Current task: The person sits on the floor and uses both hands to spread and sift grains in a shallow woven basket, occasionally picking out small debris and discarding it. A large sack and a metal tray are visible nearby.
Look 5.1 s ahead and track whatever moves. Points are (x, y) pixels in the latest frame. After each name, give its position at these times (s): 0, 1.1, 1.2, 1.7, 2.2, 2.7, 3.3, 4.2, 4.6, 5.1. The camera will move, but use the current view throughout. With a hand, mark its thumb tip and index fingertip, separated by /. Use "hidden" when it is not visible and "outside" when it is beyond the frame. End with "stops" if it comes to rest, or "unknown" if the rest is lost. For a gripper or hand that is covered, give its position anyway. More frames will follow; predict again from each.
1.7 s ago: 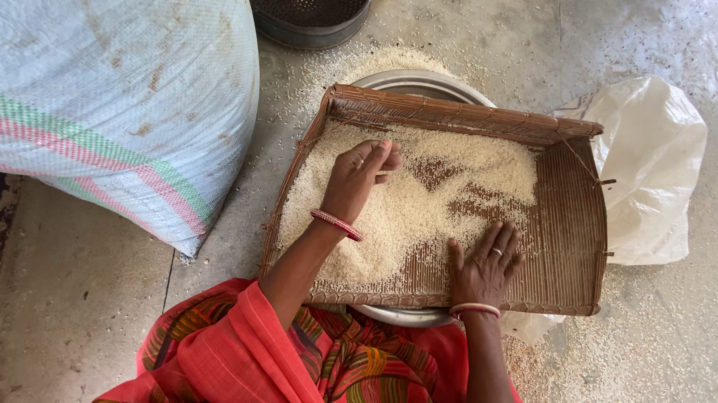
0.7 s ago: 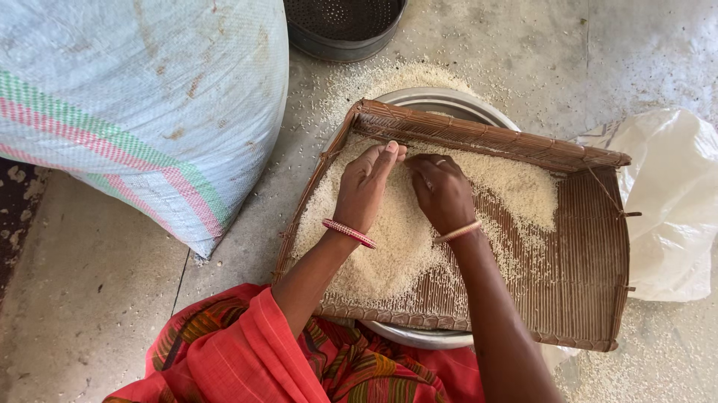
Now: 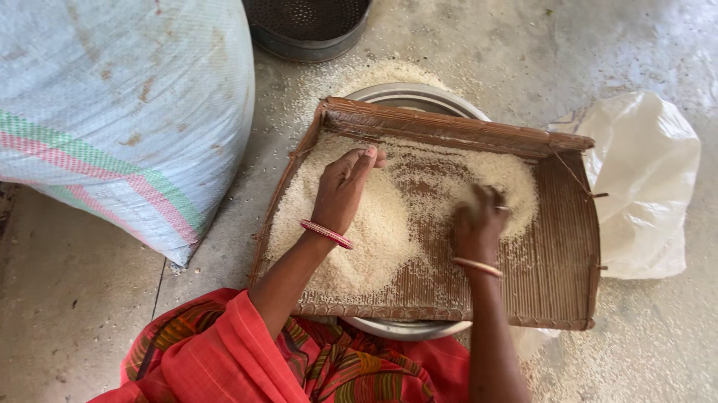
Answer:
pile of white rice grains: (387, 213) (413, 207) (413, 207) (413, 207) (413, 207) (413, 207) (413, 207) (398, 213) (396, 218) (383, 221)
left hand: (370, 151)/(384, 158) (428, 191)/(427, 195) (429, 193)/(428, 197) (454, 243)/(453, 235) (461, 254)/(453, 244) (458, 248)/(450, 242) (448, 230)/(441, 226) (391, 162)/(402, 162) (386, 159)/(399, 160) (383, 159)/(396, 163)
right hand: (465, 201)/(469, 184) (440, 245)/(437, 240) (438, 247)/(432, 240) (493, 240)/(492, 233) (487, 239)/(489, 234) (490, 243)/(494, 243) (536, 235)/(554, 217) (432, 258)/(485, 238) (416, 236)/(459, 211) (401, 211)/(400, 193)

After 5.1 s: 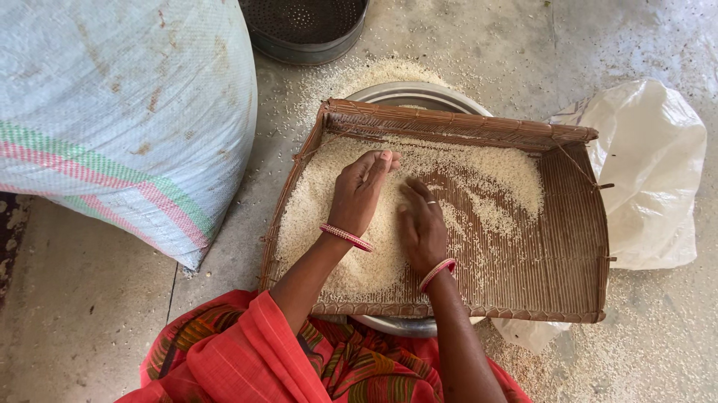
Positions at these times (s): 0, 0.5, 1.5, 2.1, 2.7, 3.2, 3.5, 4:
pile of white rice grains: (387, 215) (356, 266) stops
left hand: (385, 154)/(398, 158) (387, 154)/(400, 158) (349, 140)/(421, 148) (346, 140)/(415, 138) stops
right hand: (404, 206)/(403, 188) (394, 219)/(395, 211) (409, 219)/(413, 211) (413, 229)/(390, 213) (411, 237)/(388, 219) (408, 234)/(382, 215) stops

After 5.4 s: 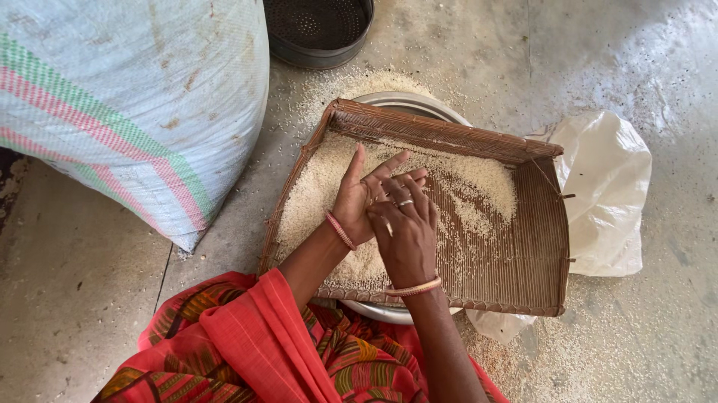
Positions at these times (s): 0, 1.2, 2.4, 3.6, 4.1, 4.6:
pile of white rice grains: (325, 201) (325, 201) (325, 201) (325, 201) (325, 201) (363, 195)
left hand: (355, 147)/(409, 155) (331, 134)/(391, 136) (331, 131)/(395, 128) (338, 133)/(401, 131) (404, 180)/(400, 162) (412, 212)/(405, 194)
right hand: (372, 216)/(372, 207) (365, 215)/(368, 207) (367, 216)/(367, 213) (375, 206)/(371, 201) (572, 104)/(607, 81) (404, 174)/(401, 166)

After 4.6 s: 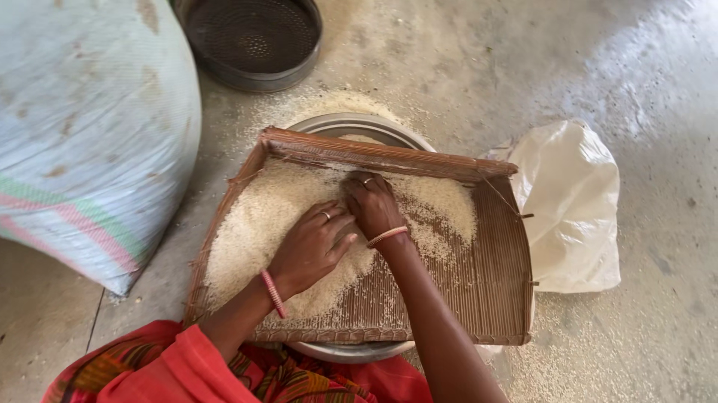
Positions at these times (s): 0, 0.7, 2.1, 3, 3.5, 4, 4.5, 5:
right hand: (351, 195)/(348, 186) (402, 184)/(401, 178) (400, 187)/(403, 189) (396, 188)/(401, 193) (410, 202)/(406, 204) (400, 186)/(404, 187) (403, 227)/(402, 240) (441, 196)/(435, 191)

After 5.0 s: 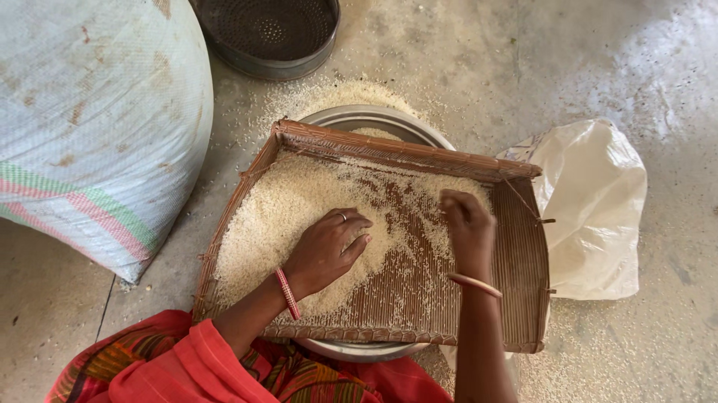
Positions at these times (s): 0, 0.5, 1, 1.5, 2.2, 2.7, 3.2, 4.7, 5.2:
pile of white rice grains: (320, 218) (320, 218) (320, 218) (320, 218) (320, 218) (320, 218) (320, 218) (323, 231) (327, 234)
left hand: (366, 240)/(364, 228) (366, 239)/(363, 225) (367, 238)/(363, 225) (366, 239)/(363, 226) (366, 240)/(362, 227) (366, 240)/(362, 227) (366, 239)/(362, 226) (357, 220)/(358, 210) (290, 162)/(309, 155)
right hand: (458, 200)/(452, 195) (432, 200)/(427, 195) (408, 214)/(410, 213) (475, 217)/(470, 221) (425, 200)/(427, 200) (423, 199)/(424, 201) (434, 225)/(433, 227) (413, 233)/(447, 210) (364, 206)/(376, 179)

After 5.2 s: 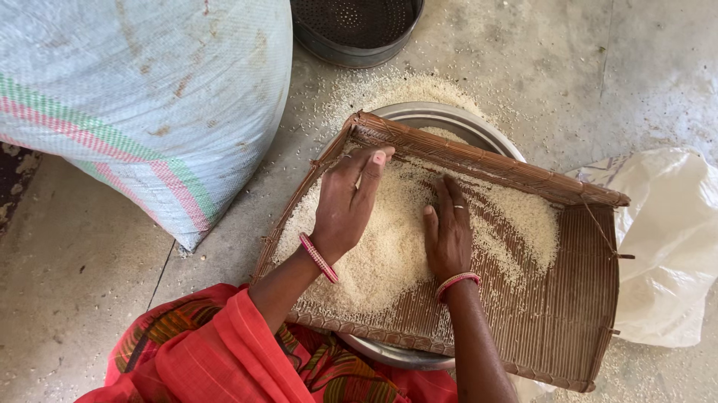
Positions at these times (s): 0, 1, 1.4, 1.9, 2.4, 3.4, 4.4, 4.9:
pile of white rice grains: (393, 229) (399, 236) (402, 239) (407, 238) (400, 235) (399, 233) (393, 229) (403, 228)
left hand: (375, 152)/(388, 147) (396, 168)/(402, 172) (399, 173)/(403, 174) (400, 174)/(399, 175) (405, 176)/(403, 175) (405, 178)/(401, 179) (403, 188)/(402, 179) (408, 190)/(407, 183)
right hand: (429, 205)/(442, 179) (468, 259)/(485, 235) (460, 252)/(475, 229) (350, 223)/(363, 197) (446, 252)/(448, 243) (482, 252)/(476, 259) (509, 212)/(531, 195) (520, 204)/(537, 191)

